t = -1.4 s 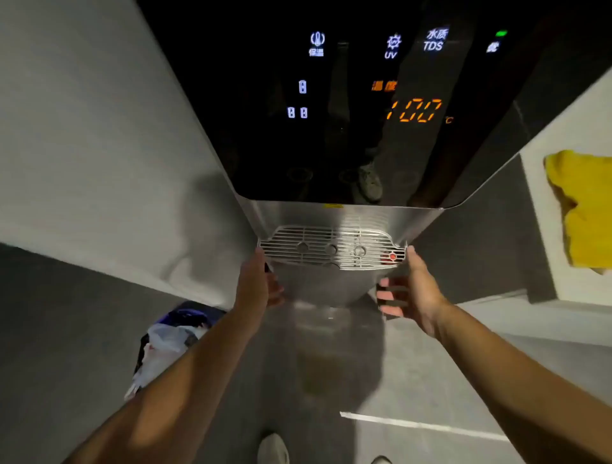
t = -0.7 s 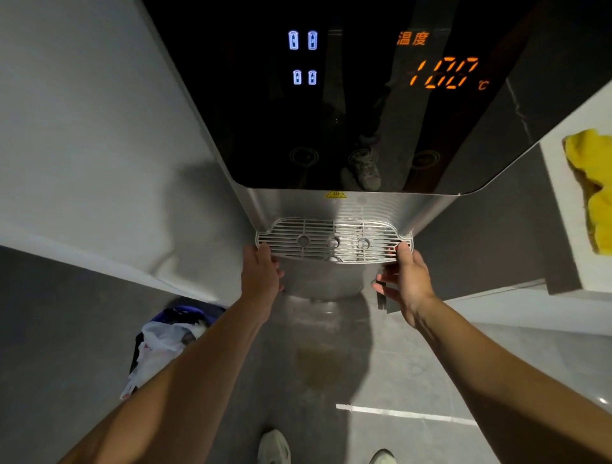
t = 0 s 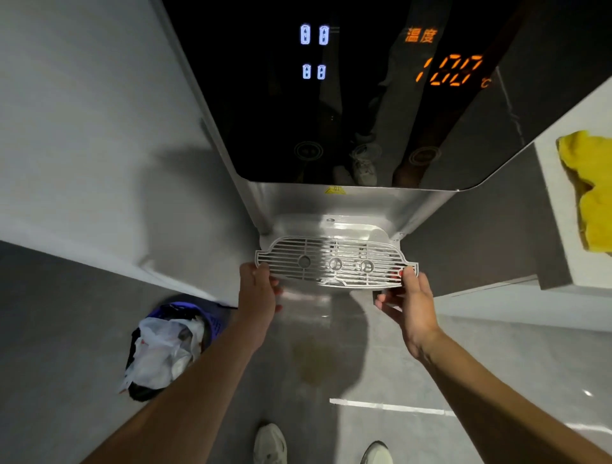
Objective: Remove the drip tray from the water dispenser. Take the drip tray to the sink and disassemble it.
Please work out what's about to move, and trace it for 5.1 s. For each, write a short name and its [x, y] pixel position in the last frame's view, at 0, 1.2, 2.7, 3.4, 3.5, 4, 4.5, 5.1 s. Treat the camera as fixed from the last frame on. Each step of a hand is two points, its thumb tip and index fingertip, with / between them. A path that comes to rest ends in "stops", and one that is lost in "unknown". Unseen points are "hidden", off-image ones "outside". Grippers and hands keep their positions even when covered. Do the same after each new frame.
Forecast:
gray drip tray base: [336, 270] hidden outside outside outside outside outside outside
slotted drip tray grid: [336, 263] hidden hidden outside outside outside outside outside

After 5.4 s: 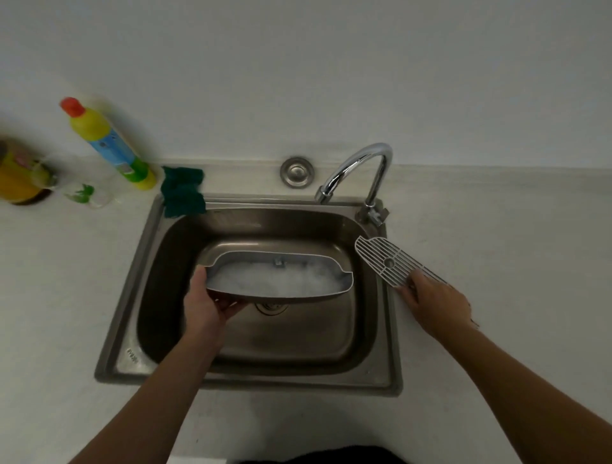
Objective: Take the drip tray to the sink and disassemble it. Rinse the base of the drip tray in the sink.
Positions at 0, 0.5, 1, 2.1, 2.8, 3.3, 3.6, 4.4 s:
gray drip tray base: [278, 276] [268, 270] [277, 256] [330, 251] [271, 246] [302, 250] [294, 256] [287, 241]
slotted drip tray grid: [411, 277] [418, 285] [400, 266] stops
left hand: [205, 269]/[216, 269] [223, 244]/[226, 246] [286, 269]/[271, 239] [264, 244]/[286, 251] [195, 236]/[211, 238] [247, 262]/[256, 260] [228, 258]/[232, 244] [233, 243]/[250, 246]
right hand: [399, 286]/[412, 289] [398, 294]/[401, 293] [375, 259]/[381, 259] [391, 223]/[380, 257] [333, 246]/[328, 255] [359, 241]/[363, 227] [356, 243]/[352, 242] [329, 238]/[342, 230]

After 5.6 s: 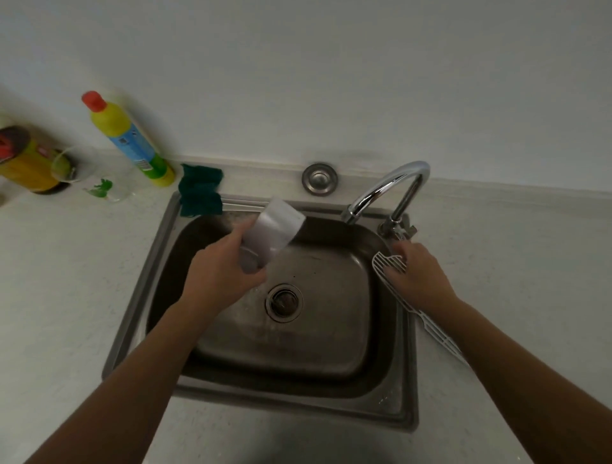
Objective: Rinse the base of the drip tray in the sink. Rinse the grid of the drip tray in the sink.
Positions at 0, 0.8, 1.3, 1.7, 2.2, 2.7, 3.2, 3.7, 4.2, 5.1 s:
gray drip tray base: [268, 237] [263, 292] [237, 305] [121, 286] [97, 277] [89, 277] stops
slotted drip tray grid: [426, 311] [457, 337] [415, 318] [132, 284] [9, 257] outside [169, 266] [288, 247] [279, 243] [281, 253]
faucet lever handle: [409, 232] [409, 232] [409, 232] [409, 232] [409, 232] [409, 232] [409, 232] [397, 238] stops
left hand: [269, 271]/[254, 221] [278, 311]/[256, 278] [211, 313]/[215, 308] [88, 295]/[95, 294] [65, 285]/[57, 292] [63, 256]/[83, 260] [187, 244]/[198, 246] [225, 245]/[239, 245] [229, 235]/[249, 236] [237, 248]/[235, 228]
right hand: [385, 270]/[392, 250] [420, 333]/[441, 302] [387, 325]/[407, 281] [244, 300]/[260, 252] [168, 287]/[179, 244] [147, 298]/[154, 246] [357, 266]/[379, 240] [398, 253]/[395, 252] [376, 259]/[362, 252] [367, 288]/[365, 270]

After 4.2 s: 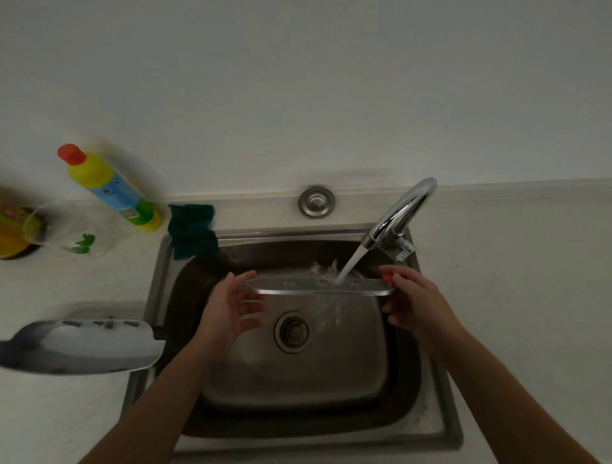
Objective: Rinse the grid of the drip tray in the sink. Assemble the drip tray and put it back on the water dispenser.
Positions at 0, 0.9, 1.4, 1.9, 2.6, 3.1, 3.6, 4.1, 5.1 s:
slotted drip tray grid: [318, 286] [320, 292] [303, 279] [307, 286] [320, 283] [305, 289] [294, 307] [297, 325] [139, 368]
faucet lever handle: [404, 252] [404, 252] [404, 252] [404, 252] [404, 252] [404, 252] [416, 243] stops
left hand: [237, 275]/[258, 272] [248, 288]/[242, 267] [292, 277]/[284, 266] [298, 277]/[302, 265] [285, 295]/[292, 299] [293, 269]/[301, 272] [296, 283]/[298, 285] [292, 323]/[292, 319] [89, 406]/[98, 337]
right hand: [394, 277]/[379, 272] [389, 307]/[383, 289] [356, 329]/[350, 316] [328, 280]/[342, 261] [366, 293]/[365, 284] [370, 307]/[371, 289] [395, 267]/[393, 253] [370, 355]/[371, 334] [168, 404]/[187, 331]

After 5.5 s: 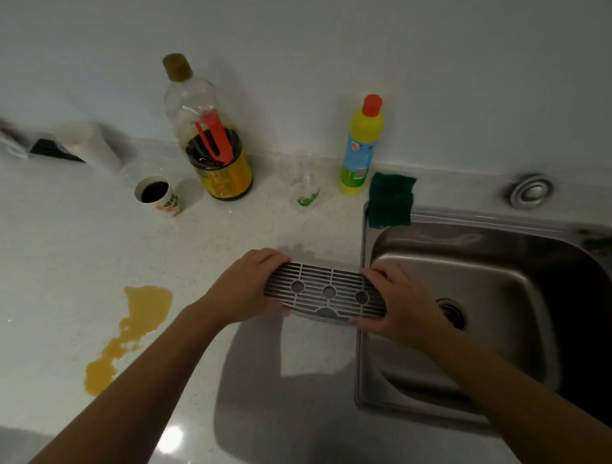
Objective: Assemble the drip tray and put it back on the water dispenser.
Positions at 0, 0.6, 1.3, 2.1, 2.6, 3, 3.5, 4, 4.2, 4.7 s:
gray drip tray base: [323, 302] [326, 303] [322, 302] [327, 303] [328, 305] [287, 349] outside outside outside outside
slotted drip tray grid: [328, 291] [327, 295] [326, 294] [328, 294] [328, 297] [285, 344] outside outside outside outside
left hand: [290, 308]/[291, 257] [290, 315]/[293, 256] [285, 317]/[286, 257] [259, 279]/[249, 266] [246, 288]/[255, 288] [181, 378]/[190, 370] outside outside outside outside
right hand: [352, 321]/[361, 272] [349, 321]/[363, 270] [317, 300]/[325, 303] [388, 298]/[412, 278] [400, 308]/[393, 311] [375, 330]/[363, 331] [146, 449]/[151, 448] outside outside outside

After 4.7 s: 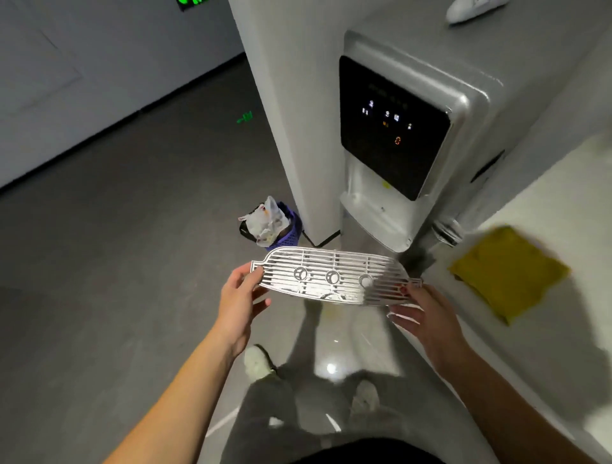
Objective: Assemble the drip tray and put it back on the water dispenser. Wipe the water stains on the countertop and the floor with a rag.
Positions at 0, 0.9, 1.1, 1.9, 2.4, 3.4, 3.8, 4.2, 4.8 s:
gray drip tray base: [334, 283] [360, 222] [366, 225] [372, 220] [371, 219] [371, 219] [371, 219] hidden hidden
slotted drip tray grid: [334, 276] [363, 219] [369, 223] [375, 217] [374, 216] [374, 216] [374, 216] hidden hidden
yellow rag: [508, 271] [508, 271] [508, 271] [508, 271] [508, 271] [553, 365] outside outside outside
left hand: [261, 269]/[265, 267] [332, 191]/[335, 194] [338, 196]/[340, 201] [344, 192]/[343, 199] [343, 184]/[340, 182] [492, 268]/[495, 265] outside outside outside
right hand: [409, 286]/[401, 285] [391, 247]/[390, 247] [396, 250]/[393, 249] [403, 245]/[399, 242] [392, 241]/[401, 247] [575, 342]/[548, 350] outside outside outside

